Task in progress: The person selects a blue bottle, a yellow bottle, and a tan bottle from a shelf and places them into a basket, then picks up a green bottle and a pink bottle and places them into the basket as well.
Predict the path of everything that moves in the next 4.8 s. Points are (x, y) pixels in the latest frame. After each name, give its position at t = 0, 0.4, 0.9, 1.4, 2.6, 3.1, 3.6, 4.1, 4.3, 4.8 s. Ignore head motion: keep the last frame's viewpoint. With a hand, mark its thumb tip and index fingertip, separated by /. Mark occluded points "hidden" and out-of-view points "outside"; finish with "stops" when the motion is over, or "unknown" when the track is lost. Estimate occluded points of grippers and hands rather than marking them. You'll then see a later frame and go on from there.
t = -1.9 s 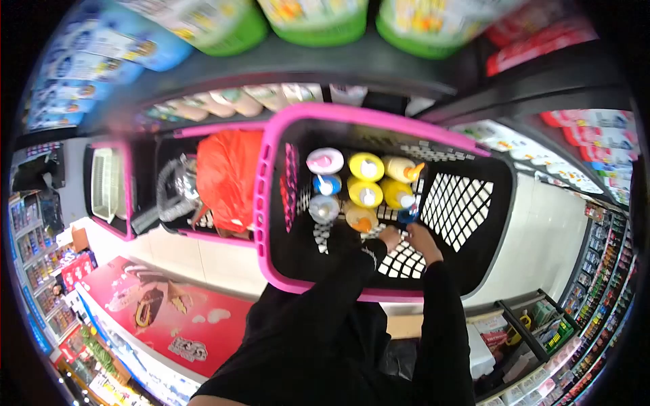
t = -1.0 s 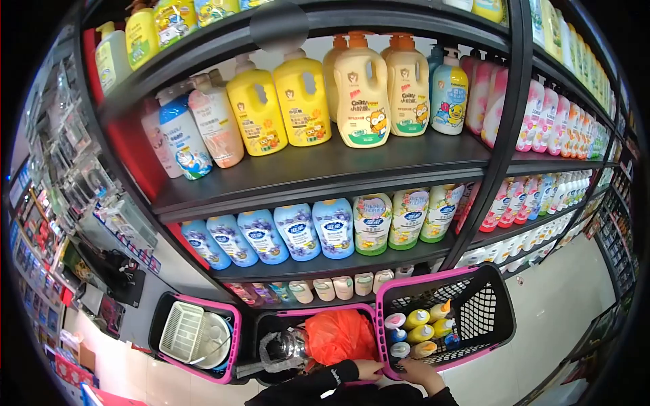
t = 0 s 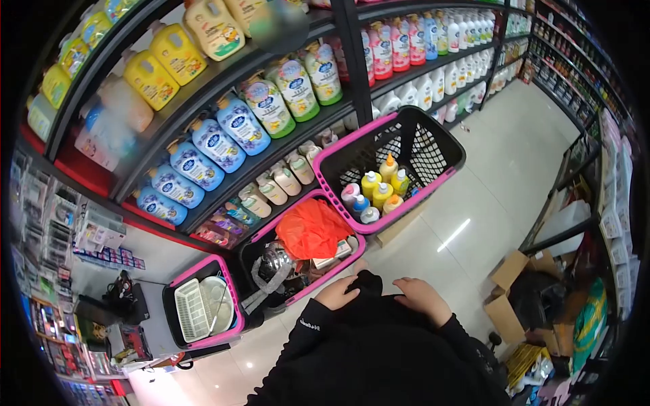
left hand: (359, 293)/(357, 277) (354, 306)/(351, 290) (342, 306)/(337, 292) (295, 300)/(292, 286) (351, 265)/(349, 254) (378, 253)/(374, 244) (359, 230)/(356, 219) (352, 221)/(348, 212) (358, 208)/(352, 199) (373, 138)/(368, 131)
right hand: (397, 298)/(395, 285) (387, 311)/(387, 298) (374, 311)/(369, 297) (317, 301)/(312, 286) (377, 271)/(373, 257) (401, 259)/(396, 245) (382, 230)/(376, 217) (371, 219)/(364, 207) (380, 205)/(372, 195) (411, 138)/(397, 133)

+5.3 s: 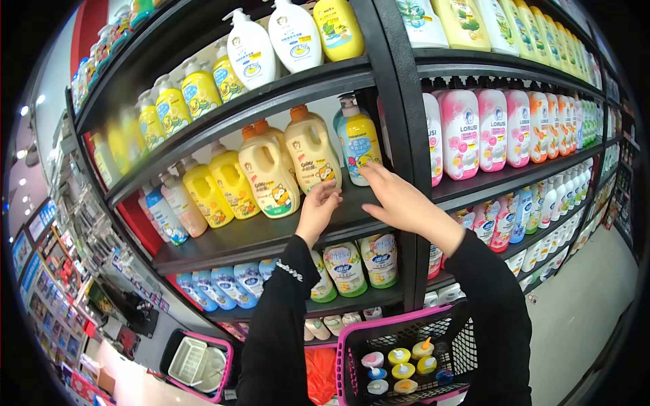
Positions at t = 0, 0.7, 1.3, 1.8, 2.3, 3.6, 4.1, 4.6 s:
blue and yellow pump bottle: (360, 147) (360, 147) (353, 152) (346, 158) (287, 206) (376, 391) (454, 374) (452, 362)
left hand: (336, 194)/(335, 183) (349, 181)/(334, 168) (360, 184)/(331, 166) (365, 186)/(326, 158) (330, 227)/(280, 203) outside/(371, 369) (448, 390)/(449, 357) (452, 373)/(445, 352)
right hand: (368, 211)/(362, 177) (343, 147)/(380, 121) (341, 148)/(372, 123) (334, 169)/(363, 138) (281, 241)/(308, 172) outside/(367, 367) (455, 381)/(451, 356) (455, 366)/(447, 348)

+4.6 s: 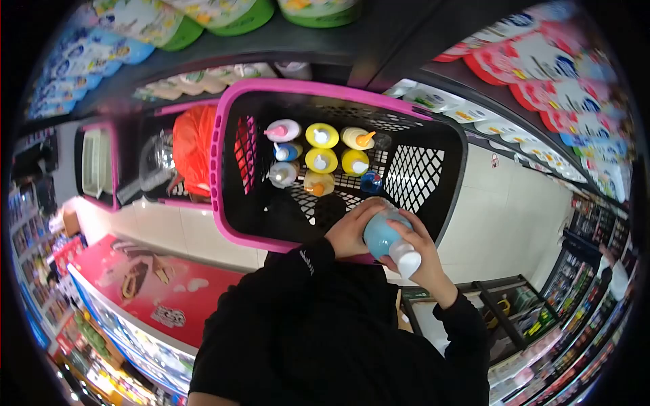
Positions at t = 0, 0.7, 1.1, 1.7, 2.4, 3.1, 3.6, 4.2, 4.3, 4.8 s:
blue and yellow pump bottle: (387, 234) (379, 187) (375, 181) (373, 190) stops
left hand: (378, 246)/(385, 205) (367, 205)/(368, 183) (365, 196)/(362, 182) (364, 206)/(367, 199) (332, 231)/(336, 219) (290, 254)/(296, 235) (214, 276)/(216, 258) (206, 284)/(208, 269) stops
right hand: (386, 260)/(391, 223) (376, 190)/(386, 174) (367, 182)/(377, 170) (378, 209)/(393, 189) (354, 250)/(356, 235) (306, 283)/(314, 264) (234, 304)/(236, 285) (221, 311)/(218, 295) (224, 313)/(221, 297) (228, 321)/(224, 306)

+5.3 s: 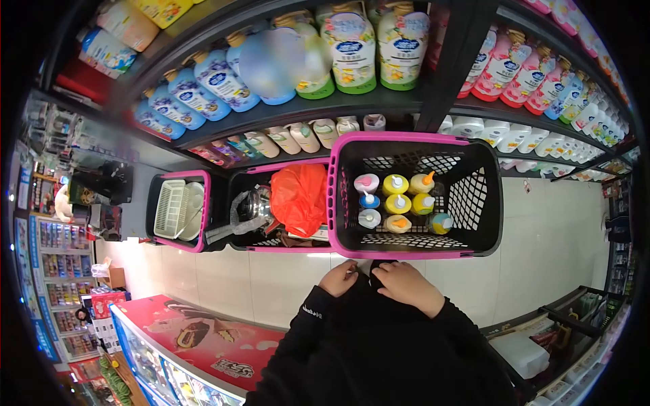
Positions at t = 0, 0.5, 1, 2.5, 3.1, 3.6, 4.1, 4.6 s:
pale pink bottle with pink pump: (367, 184) (367, 184) (367, 184) (367, 184) (371, 186) (372, 183) (373, 179) (404, 188)
left hand: (357, 275)/(356, 264) (380, 266)/(377, 254) (384, 260)/(381, 248) (364, 204)/(359, 202) (364, 197)/(360, 194) (360, 192)/(359, 191) (369, 195)/(362, 181) (404, 210)/(396, 178)
right hand: (383, 292)/(378, 274) (408, 275)/(403, 258) (417, 270)/(413, 254) (383, 212)/(381, 204) (375, 192)/(366, 174) (370, 192)/(364, 179) (378, 187)/(373, 168) (413, 198)/(402, 169)

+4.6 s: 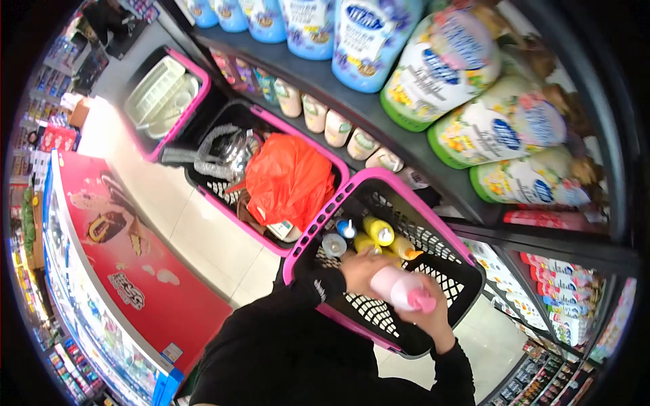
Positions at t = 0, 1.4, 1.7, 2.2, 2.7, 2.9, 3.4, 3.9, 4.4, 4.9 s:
pale pink bottle with pink pump: (398, 287) (176, 388) (104, 357) (80, 292) (56, 179) (49, 155) (44, 116) (63, 59) hidden hidden
left hand: (379, 298)/(397, 264) (195, 383)/(184, 354) (130, 371)/(105, 333) (98, 322)/(88, 278) (68, 214)/(68, 152) (59, 190)/(70, 126) (50, 154)/(62, 97) (53, 90)/(71, 51) unknown
right hand: (399, 309)/(413, 276) outside/(151, 396) (112, 379)/(89, 354) (85, 315)/(72, 269) (52, 209)/(48, 151) (41, 189)/(40, 126) (32, 148)/(45, 88) (54, 113)/(67, 69) unknown

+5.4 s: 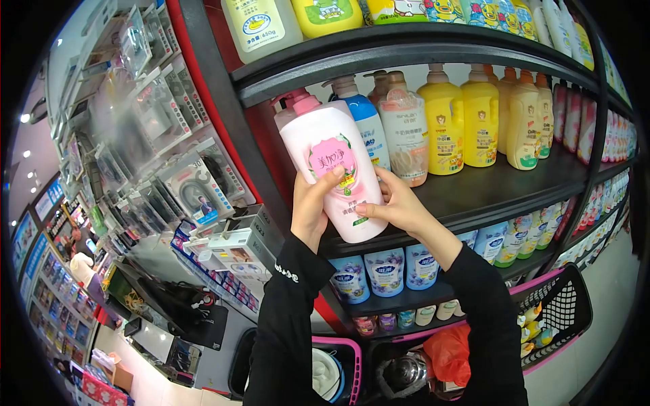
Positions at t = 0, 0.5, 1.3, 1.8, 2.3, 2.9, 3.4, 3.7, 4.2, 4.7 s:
pale pink bottle with pink pump: (334, 171) (339, 170) (303, 168) (301, 162) (303, 158) (303, 158) (303, 158) (301, 160) (299, 162) (303, 170)
left hand: (340, 168)/(337, 151) (352, 180)/(337, 149) (345, 220)/(296, 194) (329, 210)/(294, 188) (331, 206)/(302, 183) (335, 207)/(305, 184) (335, 206)/(307, 184) (333, 207)/(300, 182) (339, 214)/(305, 185) (395, 386)/(405, 370)
right hand: (358, 212)/(360, 172) (355, 216)/(363, 168) (327, 215)/(341, 179) (337, 213)/(344, 178) (340, 207)/(343, 175) (337, 209)/(337, 177) (335, 209)/(337, 174) (335, 210)/(340, 171) (332, 217)/(335, 179) (399, 389)/(399, 379)

